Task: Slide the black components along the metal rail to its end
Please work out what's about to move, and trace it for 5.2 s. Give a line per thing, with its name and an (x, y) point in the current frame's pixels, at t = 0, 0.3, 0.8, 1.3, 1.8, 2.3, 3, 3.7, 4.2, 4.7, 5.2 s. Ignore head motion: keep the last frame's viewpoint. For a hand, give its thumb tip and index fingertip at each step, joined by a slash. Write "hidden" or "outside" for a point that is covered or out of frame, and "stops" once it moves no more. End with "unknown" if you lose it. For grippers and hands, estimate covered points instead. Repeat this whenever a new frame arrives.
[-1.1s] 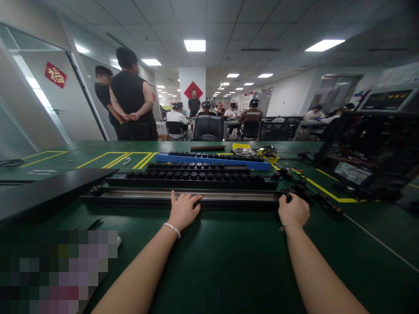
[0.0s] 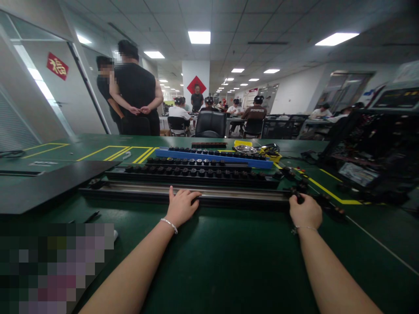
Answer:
small black roller component: (300, 199) (303, 200) (309, 200) (324, 204) (327, 208) (326, 202) hidden hidden hidden hidden hidden
small black roller component: (95, 183) (95, 183) (95, 183) (95, 183) (95, 183) (95, 183) (98, 183) (101, 182) (108, 183) (117, 182) (120, 183)
left hand: (198, 200)/(201, 195) (198, 200)/(200, 195) (198, 200)/(201, 196) (198, 200)/(201, 196) (197, 200)/(201, 195) (187, 185)/(185, 176) unknown
right hand: (294, 196)/(297, 195) (297, 196)/(299, 196) (302, 197)/(306, 196) (319, 202)/(323, 201) (317, 205)/(322, 207) (320, 198)/(324, 200) (280, 194)/(274, 191) stops

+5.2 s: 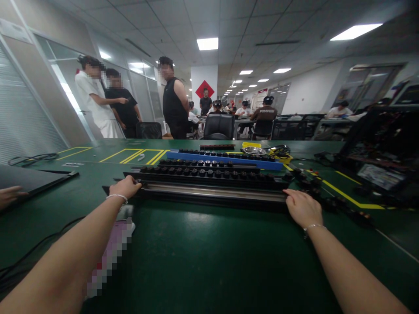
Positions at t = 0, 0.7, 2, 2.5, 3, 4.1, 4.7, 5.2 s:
small black roller component: (137, 181) (141, 182) (154, 183) (158, 183) (162, 184) (171, 186) (175, 187) (176, 187)
left hand: (141, 183)/(134, 183) (146, 185)/(139, 184) (158, 185)/(152, 185) (162, 186)/(155, 184) (166, 185)/(159, 185) (174, 186)/(168, 186) (178, 188)/(173, 187) (179, 187)/(174, 187)

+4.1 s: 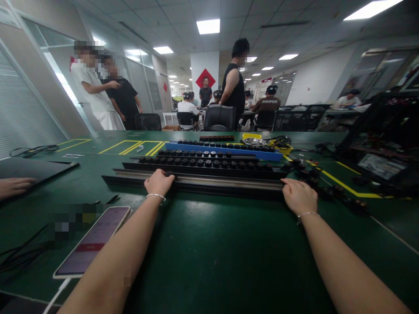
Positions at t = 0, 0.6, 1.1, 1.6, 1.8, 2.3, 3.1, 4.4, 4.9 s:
small black roller component: (168, 174) (172, 176) (173, 176) (177, 177) (178, 177) (182, 177) (192, 178) (201, 179) (202, 179)
left hand: (172, 176)/(166, 175) (176, 177)/(171, 177) (178, 177)/(173, 176) (180, 177)/(176, 178) (181, 177)/(177, 178) (184, 178)/(180, 178) (189, 180)/(187, 179) (197, 187)/(196, 181) (198, 188)/(200, 182)
right hand: (288, 186)/(281, 181) (288, 186)/(282, 181) (281, 186)/(278, 183) (271, 191)/(271, 188) (270, 191)/(271, 189) stops

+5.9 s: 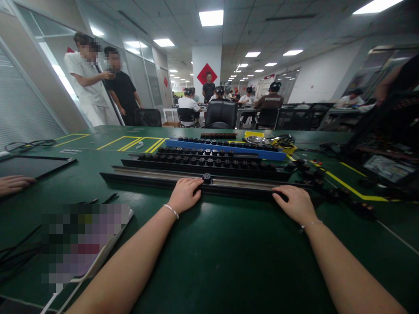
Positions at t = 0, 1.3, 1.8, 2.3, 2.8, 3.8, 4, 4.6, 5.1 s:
small black roller component: (208, 179) (215, 178) (218, 178) (225, 179) (232, 180) (240, 181) (240, 182) (242, 182) (245, 183)
right hand: (274, 193)/(272, 191) (210, 178)/(215, 177) (215, 179)/(217, 180) (221, 179)/(223, 182) (229, 180)/(231, 184) (237, 181)/(238, 184) (238, 182)/(238, 184) (239, 182)/(241, 184) (241, 182)/(244, 181)

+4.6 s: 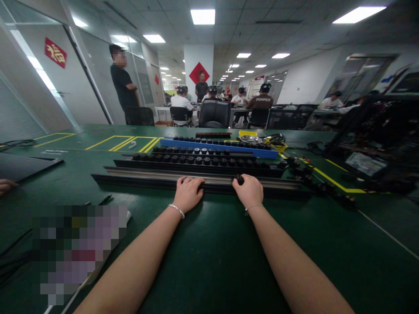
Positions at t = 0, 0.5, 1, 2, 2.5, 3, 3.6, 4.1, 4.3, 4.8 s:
small black roller component: (240, 180) (242, 180) (248, 180) (258, 181) (264, 182) (265, 183) (271, 183) (274, 184) stops
right hand: (236, 180)/(238, 182) (238, 180)/(240, 179) (245, 181)/(247, 179) (254, 181)/(256, 183) (259, 182)/(261, 185) (260, 182)/(262, 186) (266, 182)/(268, 185) (270, 183)/(272, 186) stops

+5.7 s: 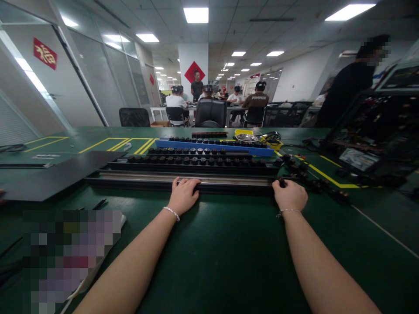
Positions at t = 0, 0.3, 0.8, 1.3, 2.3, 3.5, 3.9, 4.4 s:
small black roller component: (282, 183) (285, 183) (289, 183) (293, 183) (306, 185) (320, 186) (318, 185) (315, 183)
right hand: (278, 182)/(280, 183) (280, 182)/(283, 183) (284, 183)/(286, 184) (288, 183)/(291, 183) (300, 183)/(303, 184) (312, 183)/(315, 185) (308, 183)/(311, 186) (308, 182)/(316, 179)

